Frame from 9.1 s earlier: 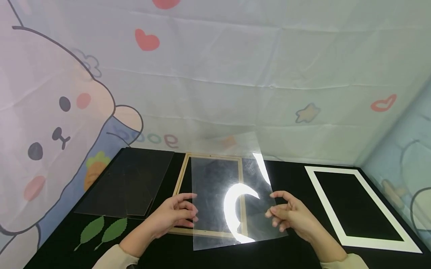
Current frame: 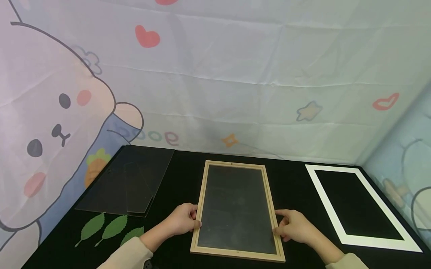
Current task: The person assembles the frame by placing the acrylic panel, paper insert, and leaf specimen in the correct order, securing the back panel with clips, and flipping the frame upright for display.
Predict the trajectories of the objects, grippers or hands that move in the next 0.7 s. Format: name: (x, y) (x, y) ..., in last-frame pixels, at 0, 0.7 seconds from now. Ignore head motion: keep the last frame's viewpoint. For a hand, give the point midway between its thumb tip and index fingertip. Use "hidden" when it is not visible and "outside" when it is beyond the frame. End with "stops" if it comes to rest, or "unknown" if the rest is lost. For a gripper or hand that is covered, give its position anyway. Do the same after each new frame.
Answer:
right hand: (269, 217) (285, 211)

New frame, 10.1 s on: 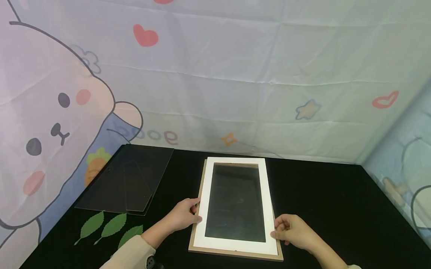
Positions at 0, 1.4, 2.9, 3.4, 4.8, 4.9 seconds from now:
left hand: (201, 205) (199, 206) (198, 216) (198, 216) (128, 234) (128, 237)

